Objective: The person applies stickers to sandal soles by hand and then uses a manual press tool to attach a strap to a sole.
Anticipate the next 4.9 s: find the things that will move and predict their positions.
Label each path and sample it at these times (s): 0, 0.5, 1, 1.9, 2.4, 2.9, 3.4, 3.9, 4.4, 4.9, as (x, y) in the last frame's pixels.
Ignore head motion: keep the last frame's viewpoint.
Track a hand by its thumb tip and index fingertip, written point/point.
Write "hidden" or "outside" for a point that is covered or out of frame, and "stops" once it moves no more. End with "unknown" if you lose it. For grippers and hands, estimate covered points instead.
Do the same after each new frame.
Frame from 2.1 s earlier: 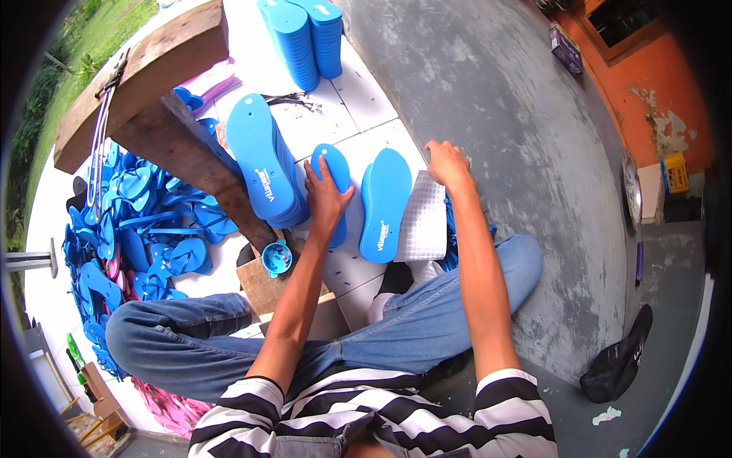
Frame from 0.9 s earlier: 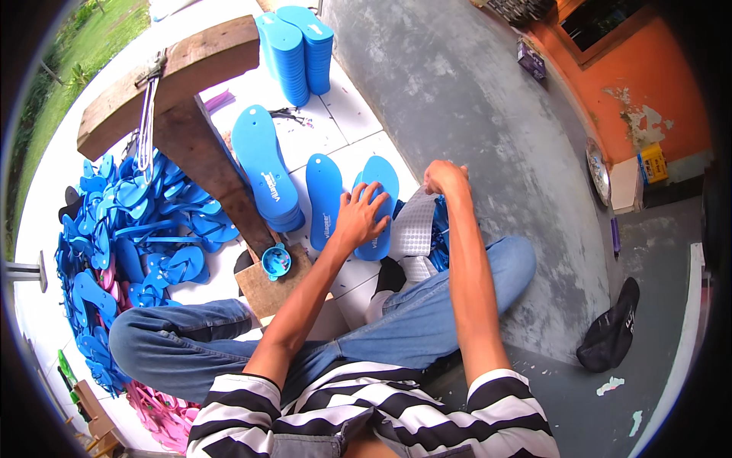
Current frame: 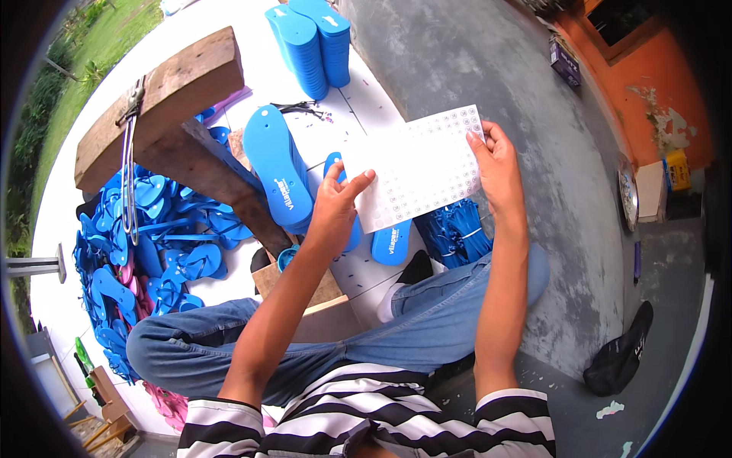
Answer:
white sheet of round stickers: (415, 167) (384, 171) (361, 181) (360, 179) (353, 177) stops
left hand: (370, 171)/(354, 157) (362, 167)/(362, 154) (367, 172)/(359, 156) (345, 168)/(347, 158) (365, 173)/(359, 164) (363, 172)/(360, 166) (365, 172)/(361, 166) (364, 172)/(358, 165) (359, 167)/(356, 162) (357, 168)/(350, 162)
right hand: (467, 133)/(464, 127) (399, 175)/(422, 140) (382, 187)/(388, 175) (373, 185)/(380, 168) (377, 185)/(380, 164) (380, 185)/(379, 162) (377, 187)/(382, 145) (376, 186)/(376, 146) (376, 185)/(380, 140) (375, 188)/(369, 147)

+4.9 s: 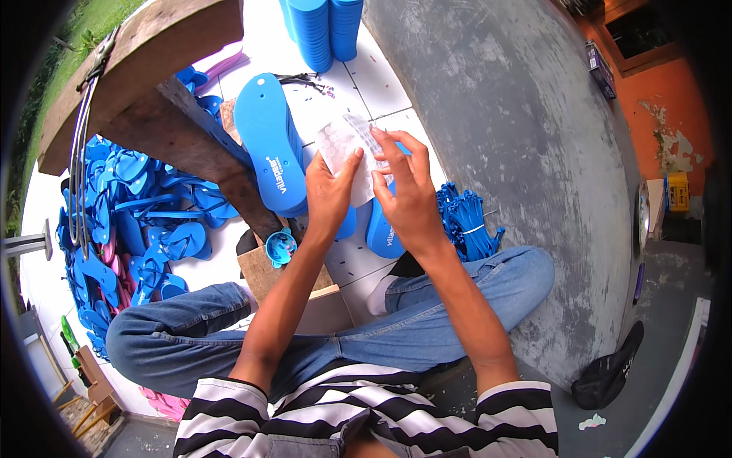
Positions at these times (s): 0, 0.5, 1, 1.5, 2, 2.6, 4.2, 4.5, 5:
white sheet of round stickers: (351, 155) (421, 191) (435, 212) (427, 221) stops
blue sandal sole: (387, 208) (387, 208) (387, 208) (387, 208) (387, 208) (387, 208) (339, 182) stops
left hand: (360, 150)/(352, 142) (433, 218)/(420, 191) (430, 229)/(434, 222) (401, 181)/(394, 156) (405, 187)/(397, 153) (409, 184)/(401, 151) (358, 179)/(333, 141) (357, 173)/(333, 141) (399, 179)/(391, 151)
right hand: (379, 175)/(378, 128) (432, 142)/(457, 109) (419, 141)/(419, 140) (406, 151)/(405, 156) (404, 149)/(404, 153) (407, 145)/(414, 144) (412, 134)/(418, 128) (403, 145)/(406, 136) (404, 150)/(407, 140)

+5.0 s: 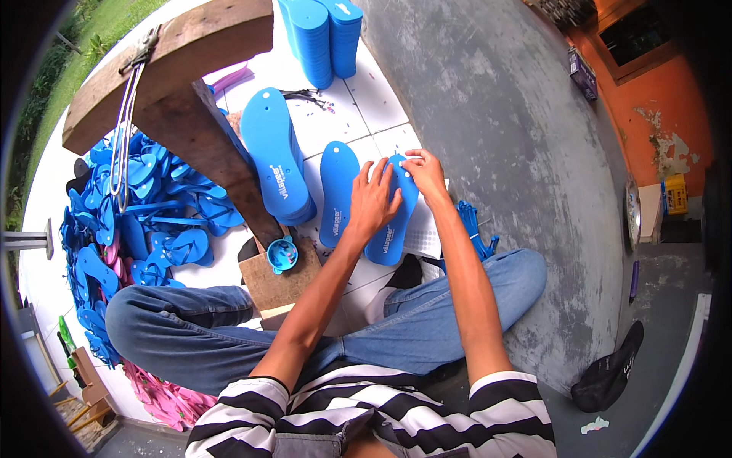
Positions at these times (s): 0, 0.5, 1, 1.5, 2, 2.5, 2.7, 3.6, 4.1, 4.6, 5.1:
blue sandal sole: (393, 210) (393, 210) (393, 210) (396, 209) (348, 185) (340, 189) stops
left hand: (397, 191)/(390, 164) (403, 196)/(394, 163) (406, 195)/(399, 163) (418, 205)/(398, 163) (369, 178)/(341, 140) (360, 187)/(334, 150) (361, 190)/(335, 153) (402, 195)/(392, 167) (404, 197)/(393, 167) (405, 196)/(395, 167) (415, 198)/(398, 163)
right hand: (402, 163)/(405, 154) (402, 162)/(403, 155) (406, 161)/(407, 152) (418, 141)/(422, 136) (416, 143)/(420, 138) (412, 147)/(416, 142) (410, 147)/(414, 142) (400, 164)/(404, 153) (399, 163)/(402, 151) (401, 162)/(404, 151) (416, 139)/(420, 132)

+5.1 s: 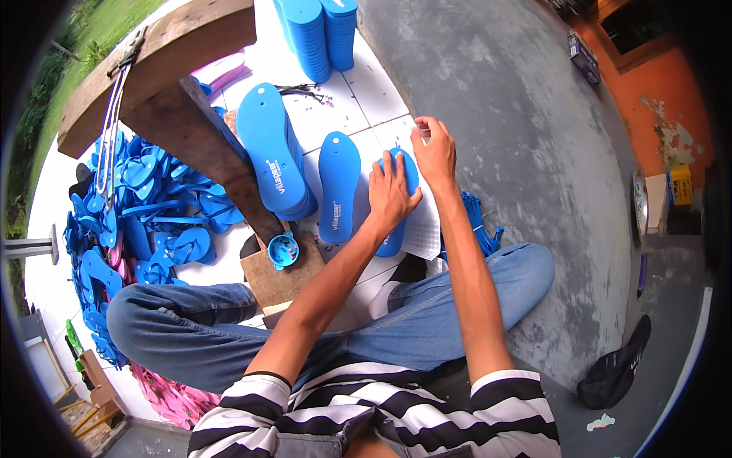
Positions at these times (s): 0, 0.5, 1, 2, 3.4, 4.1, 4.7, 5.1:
blue sandal sole: (393, 202) (371, 184) (340, 185) (335, 187) (335, 187) (335, 187) (335, 187) hidden
blue sandal sole: hidden (392, 205) (392, 205) (392, 205) (392, 205) (393, 201) (363, 174) (338, 180)
left hand: (415, 190)/(397, 154) (395, 171)/(365, 134) (361, 177)/(334, 141) (407, 195)/(395, 168) (414, 192)/(401, 161) (414, 196)/(397, 158) (383, 175)/(356, 137) (358, 178)/(329, 146)
right hand: (414, 130)/(418, 122) (422, 130)/(425, 122) (411, 134)/(413, 126) (406, 146)/(415, 130) (405, 146)/(418, 127) (436, 108)/(446, 92) (447, 100)/(456, 83) (429, 115)/(434, 107)

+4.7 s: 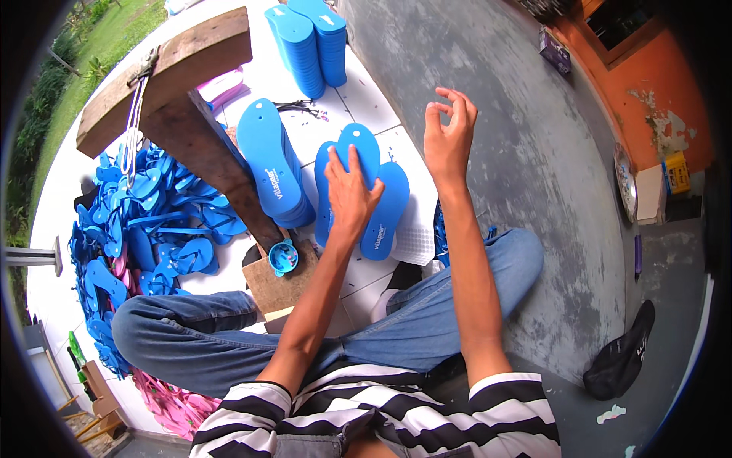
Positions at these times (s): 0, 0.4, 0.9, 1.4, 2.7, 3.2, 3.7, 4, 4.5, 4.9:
white sheet of round stickers: (416, 227) (416, 227) (417, 230) (419, 223) (397, 109) (378, 127) (341, 134) (336, 136) (337, 135) (323, 138)
blue sandal sole: (355, 180) (333, 187) (332, 189) (329, 190) (319, 195) stops
left hand: (376, 183)/(349, 148) (353, 188)/(324, 158) (354, 190)/(321, 159) (360, 174)/(334, 149) (349, 154)/(334, 150) (346, 152)/(345, 148) (356, 157)/(344, 142) (359, 154)/(351, 142) (356, 154)/(347, 148) (345, 146)/(339, 147)
right hand: (429, 105)/(436, 89) (415, 122)/(420, 115) (426, 190)/(434, 186) (441, 185)/(440, 186) (421, 125)/(423, 119) (370, 160)/(370, 174) (371, 159)/(375, 151) (373, 164)/(375, 155) (371, 168)/(372, 160) (365, 167)/(367, 149)

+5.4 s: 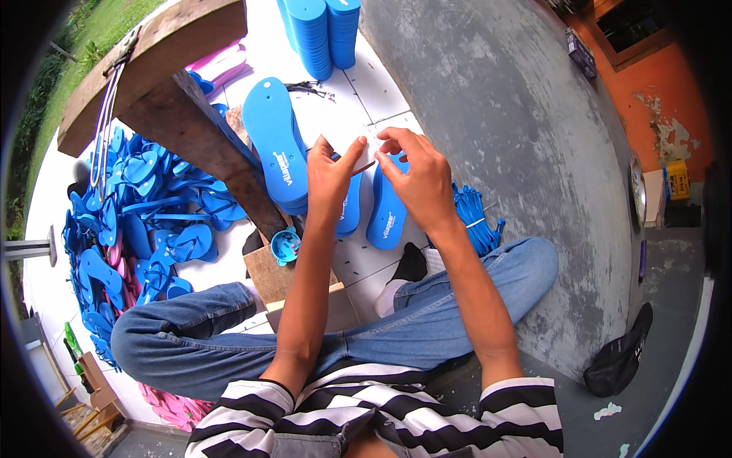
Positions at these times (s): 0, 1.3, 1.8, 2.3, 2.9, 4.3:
white sheet of round stickers: (347, 135) (369, 163) (369, 164) (368, 157) (371, 155) (427, 223)
left hand: (362, 137)/(354, 131) (373, 141)/(376, 139) (371, 138)/(374, 139) (367, 135)/(368, 137) (378, 139)/(373, 138) (410, 186)/(392, 158)
right hand: (384, 155)/(385, 136) (388, 143)/(410, 94) (389, 148)/(398, 96) (390, 147)/(411, 91) (390, 150)/(393, 100) (407, 156)/(405, 161)

